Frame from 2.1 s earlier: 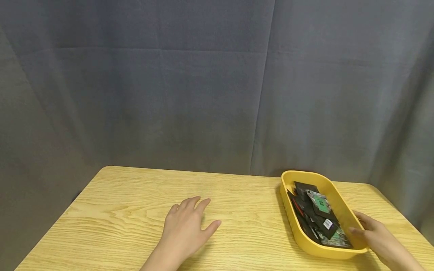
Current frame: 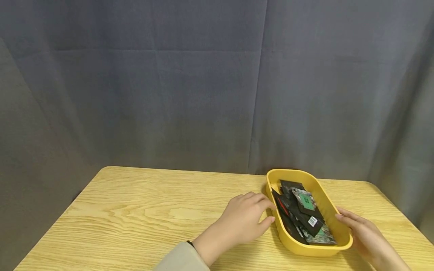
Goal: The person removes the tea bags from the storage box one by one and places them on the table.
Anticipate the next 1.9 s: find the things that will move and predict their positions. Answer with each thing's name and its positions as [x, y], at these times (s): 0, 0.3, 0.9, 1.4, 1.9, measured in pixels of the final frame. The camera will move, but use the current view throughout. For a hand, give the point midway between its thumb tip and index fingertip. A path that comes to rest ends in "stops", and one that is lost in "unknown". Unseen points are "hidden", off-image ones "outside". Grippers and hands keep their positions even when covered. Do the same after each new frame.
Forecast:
yellow plastic storage box: [309, 213] [309, 214] [307, 215] [299, 218] [293, 219]
green-label tea bag: [304, 199] [304, 199] [304, 199] [304, 199] [295, 206]
left hand: [271, 209] [281, 208] [292, 206] [290, 207] [294, 207]
right hand: [325, 206] [326, 207] [327, 209] [316, 212] [313, 213]

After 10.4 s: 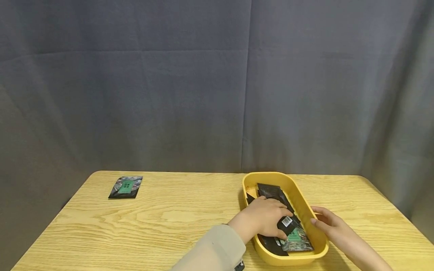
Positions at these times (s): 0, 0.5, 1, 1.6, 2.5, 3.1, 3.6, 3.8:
black tea bag with barcode: [285, 221] [290, 221] [287, 222] [292, 214] [252, 176] [222, 169] [201, 169] [192, 169]
left hand: [287, 221] [292, 216] [285, 211] [285, 204] [247, 171] [218, 166] [199, 167] [192, 168]

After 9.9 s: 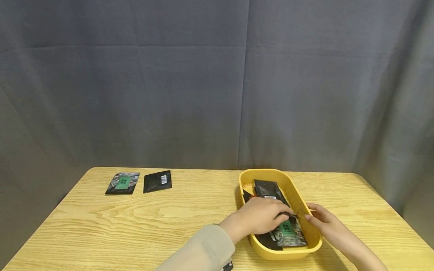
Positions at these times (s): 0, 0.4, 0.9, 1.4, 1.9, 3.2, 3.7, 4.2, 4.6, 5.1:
black tea bag with barcode: [285, 215] [286, 215] [290, 213] [281, 201] [256, 184] [202, 172] [197, 180] [194, 184] stops
left hand: [288, 212] [286, 212] [286, 208] [277, 197] [254, 181] [204, 172] [200, 179] [200, 185] [201, 186] [208, 183]

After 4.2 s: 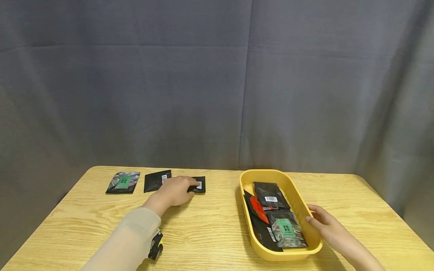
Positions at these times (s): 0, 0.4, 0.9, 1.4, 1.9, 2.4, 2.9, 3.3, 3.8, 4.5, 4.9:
red tea bag: [259, 209] [259, 209] [259, 209] [259, 209] [259, 209] [259, 209] [260, 211] [261, 210] [257, 205] [257, 189] [242, 175]
left hand: [200, 185] [201, 186] [209, 183] [225, 182] [246, 180] [258, 195] [260, 206] [261, 205] [256, 199] [251, 185] [236, 172]

